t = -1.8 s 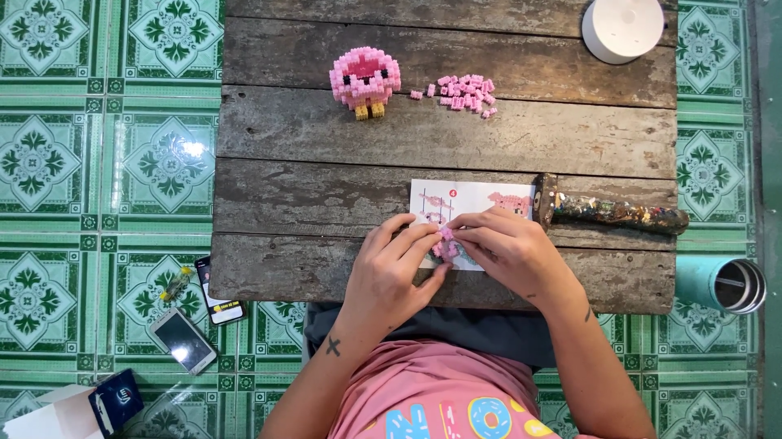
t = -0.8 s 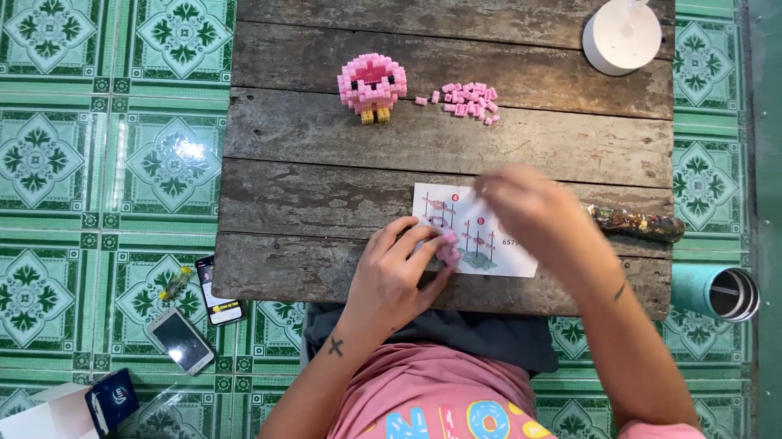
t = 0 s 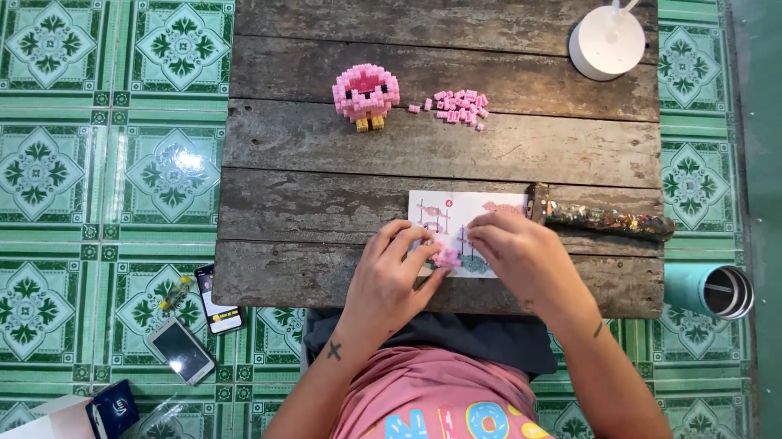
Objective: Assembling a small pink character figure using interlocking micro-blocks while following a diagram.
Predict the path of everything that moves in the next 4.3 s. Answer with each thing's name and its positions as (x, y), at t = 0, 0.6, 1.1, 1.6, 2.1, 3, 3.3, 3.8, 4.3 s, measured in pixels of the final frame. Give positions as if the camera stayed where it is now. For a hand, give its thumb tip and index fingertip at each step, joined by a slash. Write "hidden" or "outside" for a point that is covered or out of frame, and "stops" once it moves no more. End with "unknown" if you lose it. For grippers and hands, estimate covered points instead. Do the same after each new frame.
pink micro-block: hidden hidden hidden hidden hidden hidden (455, 127) (467, 242) hidden
left hand: (442, 266)/(437, 248) (443, 266)/(438, 249) (444, 265)/(438, 249) (443, 266)/(437, 248) (440, 264)/(434, 249) (445, 265)/(440, 238) (442, 265)/(437, 240) (445, 267)/(439, 240) (458, 255)/(455, 234)
right hand: (471, 237)/(471, 234) (451, 250)/(449, 245) (454, 250)/(452, 245) (456, 251)/(459, 253) (454, 252)/(451, 255) (458, 130)/(462, 119) (456, 138)/(457, 130) (476, 244)/(471, 236) (477, 243)/(469, 240)

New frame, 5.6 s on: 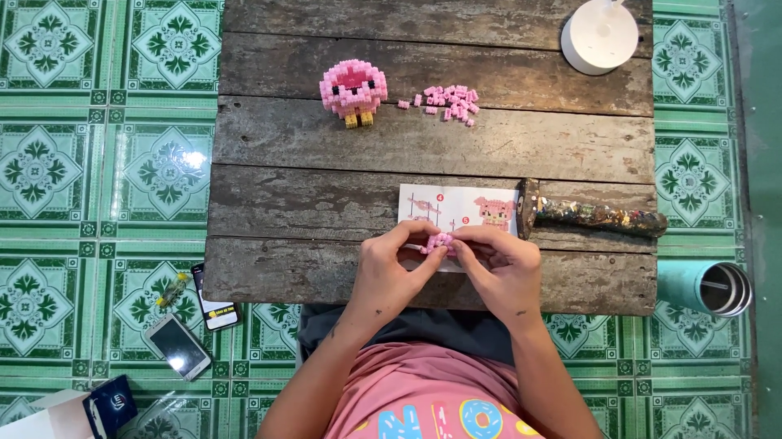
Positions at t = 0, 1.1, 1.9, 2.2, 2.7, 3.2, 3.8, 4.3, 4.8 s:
left hand: (442, 250)/(439, 232) (442, 245)/(437, 233) (438, 251)/(439, 233) (441, 252)/(436, 224) (441, 255)/(439, 234) (436, 255)/(433, 242) (436, 257)/(427, 250) (441, 249)/(435, 230) (439, 248)/(434, 228)

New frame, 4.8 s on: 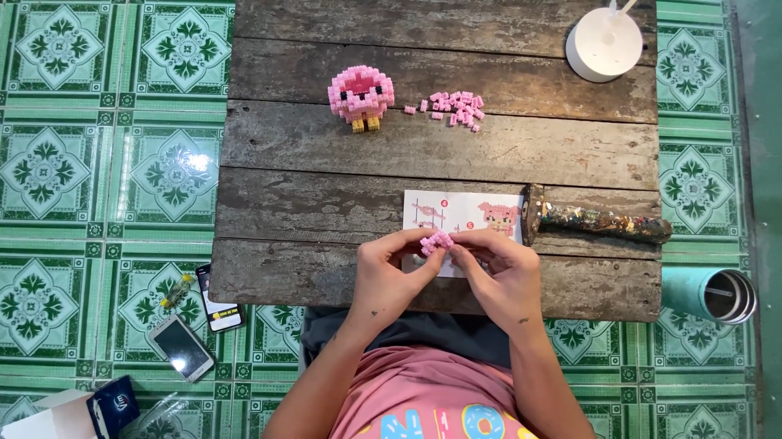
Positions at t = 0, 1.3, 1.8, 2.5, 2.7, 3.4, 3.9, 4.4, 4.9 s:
right hand: (455, 248)/(449, 238) (454, 248)/(449, 238) (453, 248)/(449, 236) (451, 247)/(448, 239) (452, 248)/(450, 242) (450, 250)/(448, 241) (445, 253)/(447, 242) (456, 243)/(451, 237) (480, 136)/(484, 128)

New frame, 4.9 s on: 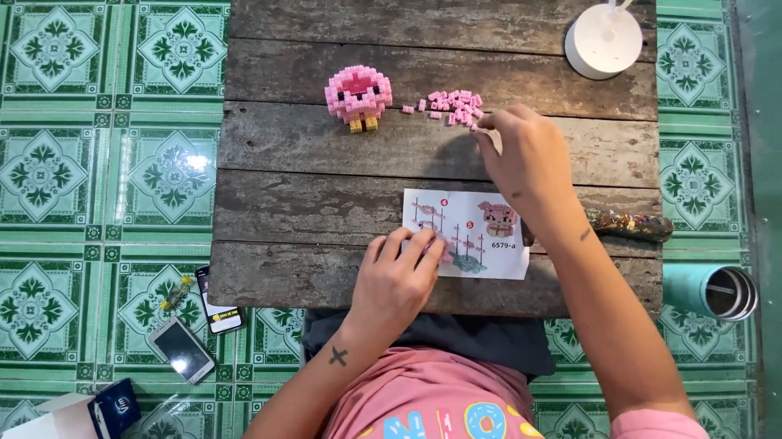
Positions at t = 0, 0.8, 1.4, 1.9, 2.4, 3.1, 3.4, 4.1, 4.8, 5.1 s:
pink micro-block: (474, 127) (468, 197) (463, 255) (462, 254) (458, 253) (451, 253) hidden hidden hidden hidden
left hand: (435, 257)/(442, 243) (433, 264)/(443, 250) (426, 265)/(433, 249) (430, 268)/(432, 251) (433, 265)/(438, 249) (434, 266)/(437, 250) (435, 267)/(443, 248) (440, 240)/(452, 208) (415, 113)/(421, 127) (415, 109)/(422, 113)
right hand: (480, 136)/(484, 127) (473, 176)/(474, 174) (467, 262)/(463, 264) (464, 258)/(463, 262) (462, 255)/(458, 260) stops

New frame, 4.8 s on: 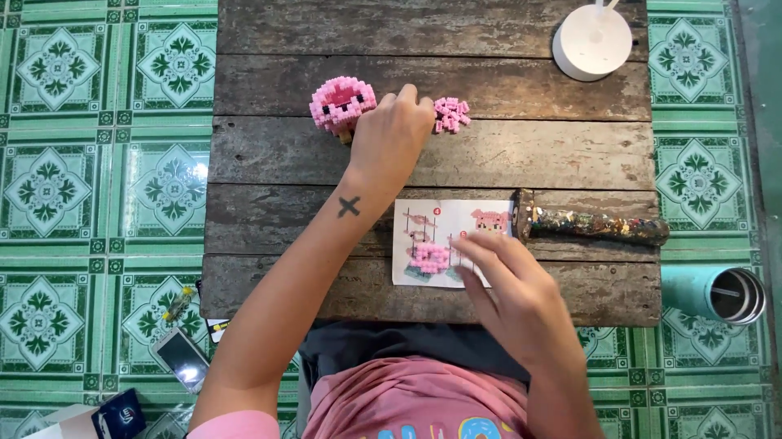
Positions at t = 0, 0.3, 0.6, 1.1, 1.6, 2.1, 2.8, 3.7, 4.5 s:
pink micro-block: hidden hidden hidden (412, 184) (398, 248) (415, 251) (413, 250) hidden hidden
left hand: (403, 121)/(409, 135) (403, 118)/(410, 121) (404, 116)/(411, 118) (410, 190)/(416, 181) (391, 251)/(396, 249) (406, 259)/(413, 256) (405, 257)/(409, 256) (405, 258)/(411, 254) (406, 228)/(412, 216)
right hand: (459, 274)/(455, 250) (423, 274)/(419, 255) (421, 280)/(417, 261) (423, 266)/(416, 245) (424, 269)/(416, 250) (434, 266)/(424, 247) (428, 266)/(417, 251) (428, 268)/(414, 249) (454, 218)/(451, 204)

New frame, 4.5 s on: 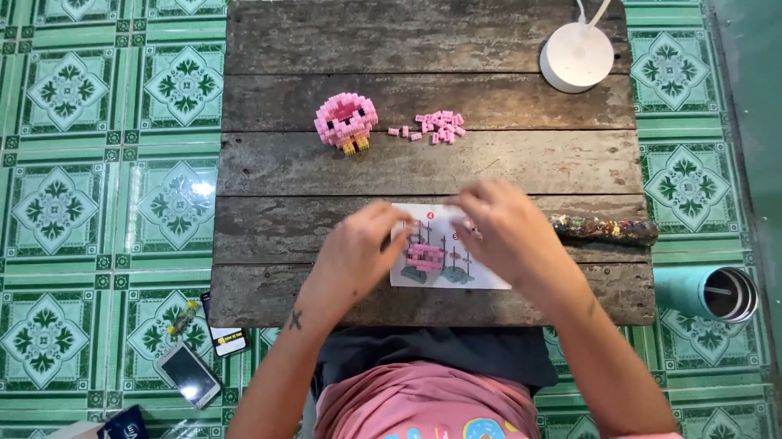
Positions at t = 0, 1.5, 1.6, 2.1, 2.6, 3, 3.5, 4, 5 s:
pink micro-block: (415, 137) (432, 169) (434, 170) (437, 167) (436, 165) (435, 163) (436, 165) (432, 164) (429, 162)
pink micro-block: hidden (454, 164) (454, 164) (453, 166) (451, 167) (440, 164) (439, 165) stops
left hand: (407, 233)/(413, 222) (425, 172)/(423, 169) (425, 172)/(426, 166) (431, 170)/(429, 171) (432, 165)/(433, 164) (427, 171)/(431, 166) (427, 169)/(432, 167) (419, 162)/(429, 161) (422, 162)/(433, 146)
right hand: (453, 223)/(451, 210) (460, 167)/(462, 163) (459, 169)/(461, 164) (460, 172)/(464, 168) (460, 174)/(462, 167) (447, 169)/(450, 164) (447, 172)/(450, 166) (447, 176)/(450, 167) (445, 169)/(442, 161)

